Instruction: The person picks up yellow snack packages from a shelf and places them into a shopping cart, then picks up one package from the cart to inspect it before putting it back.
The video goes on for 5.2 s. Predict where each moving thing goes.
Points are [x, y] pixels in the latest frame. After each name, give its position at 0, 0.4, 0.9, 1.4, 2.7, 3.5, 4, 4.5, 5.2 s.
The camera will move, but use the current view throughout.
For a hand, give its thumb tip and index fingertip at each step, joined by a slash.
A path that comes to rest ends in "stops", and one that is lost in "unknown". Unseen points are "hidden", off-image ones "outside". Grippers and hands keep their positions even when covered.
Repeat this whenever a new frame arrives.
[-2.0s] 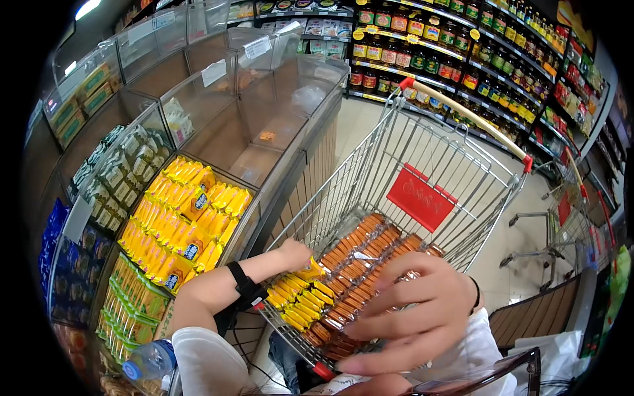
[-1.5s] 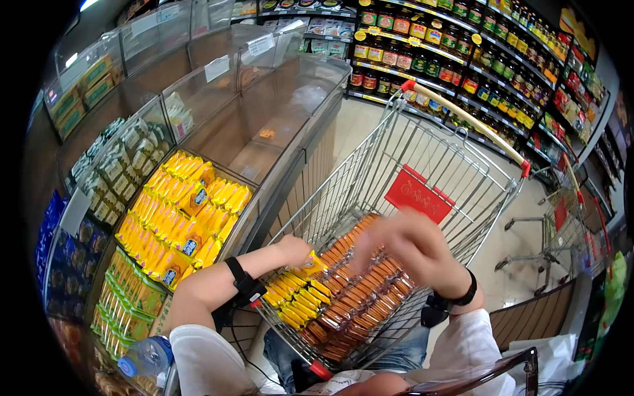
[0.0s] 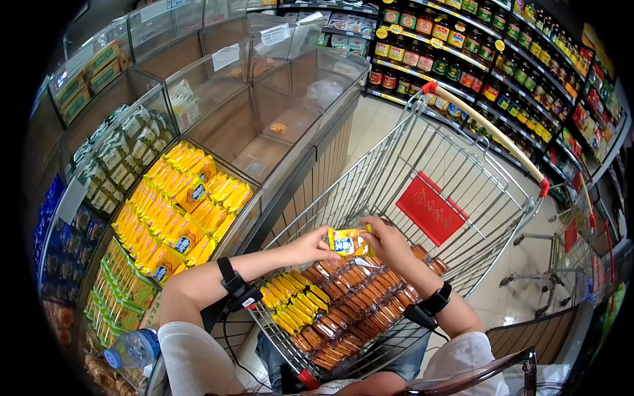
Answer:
yellow snack packet with blue logo: [350, 243] [347, 230] [346, 248] [345, 241] [344, 250] [344, 254] [337, 266] [348, 225] [204, 169]
left hand: [336, 252]/[338, 237] [337, 244]/[335, 227] [339, 267]/[344, 254] [339, 252]/[343, 237] [340, 265]/[344, 251] [337, 270]/[344, 254] [334, 277]/[334, 266] [309, 276]/[325, 249] [303, 274]/[303, 266]
right hand: [363, 234]/[364, 220] [368, 225]/[361, 224] [365, 235]/[361, 228] [366, 231]/[363, 227] [362, 238]/[365, 239] [363, 242]/[355, 225] [351, 263]/[343, 246] [360, 225]/[363, 212] [216, 163]/[211, 149]

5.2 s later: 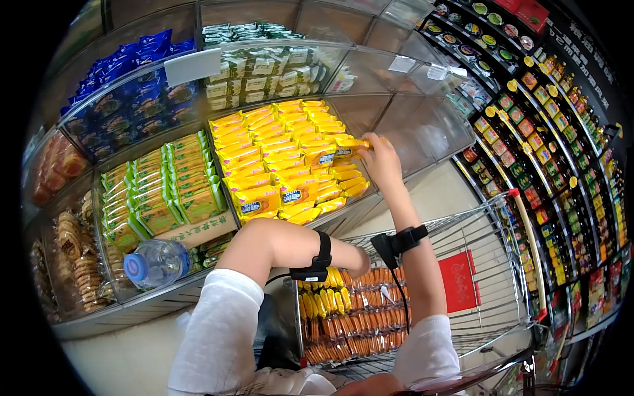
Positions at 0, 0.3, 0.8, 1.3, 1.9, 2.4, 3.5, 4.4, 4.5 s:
yellow snack packet with blue logo: [350, 148] [342, 146] [354, 146] [337, 143] [340, 140] [340, 140] [347, 146] [347, 153] [348, 152]
right hand: [362, 150]/[366, 137] [355, 146]/[356, 133] [367, 145]/[369, 133] [347, 150]/[349, 138] [342, 164]/[343, 147] [335, 164]/[334, 143] [331, 166]/[339, 150] [320, 161]/[326, 158] [322, 161]/[328, 159]

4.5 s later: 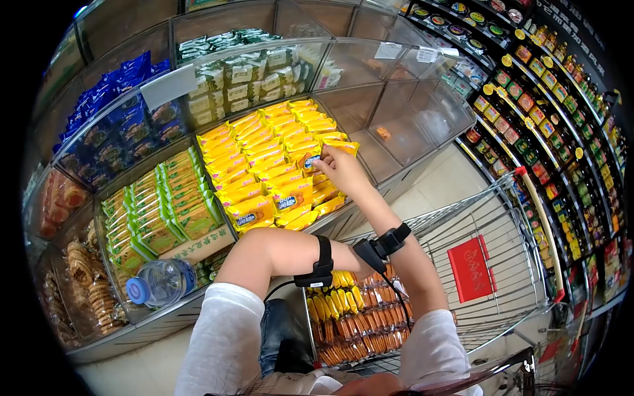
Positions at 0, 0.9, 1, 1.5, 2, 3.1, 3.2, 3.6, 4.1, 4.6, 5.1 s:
yellow snack packet with blue logo: hidden hidden hidden hidden hidden [413, 273] [411, 276] [415, 264] [421, 254] [416, 264] [415, 267]
right hand: [314, 162]/[321, 158] [323, 159]/[334, 152] [324, 160]/[336, 155] [342, 167]/[349, 165] [385, 267]/[385, 267] [425, 267]/[416, 262] [421, 269]/[414, 262] [428, 264]/[425, 256] [435, 261]/[429, 263] [436, 264]/[438, 265] [434, 267]/[438, 267]

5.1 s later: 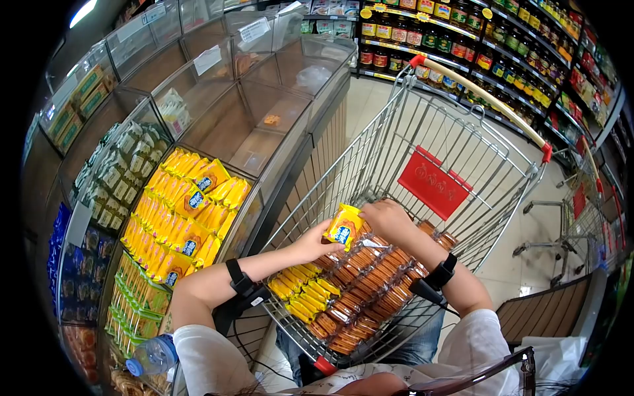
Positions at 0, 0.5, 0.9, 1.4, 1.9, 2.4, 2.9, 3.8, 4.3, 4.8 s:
left hand: [342, 245]/[343, 225] [341, 249]/[345, 226] [342, 250]/[345, 230] [341, 251]/[345, 231] [343, 252]/[344, 235] [342, 253]/[345, 235] [342, 254]/[345, 236] stops

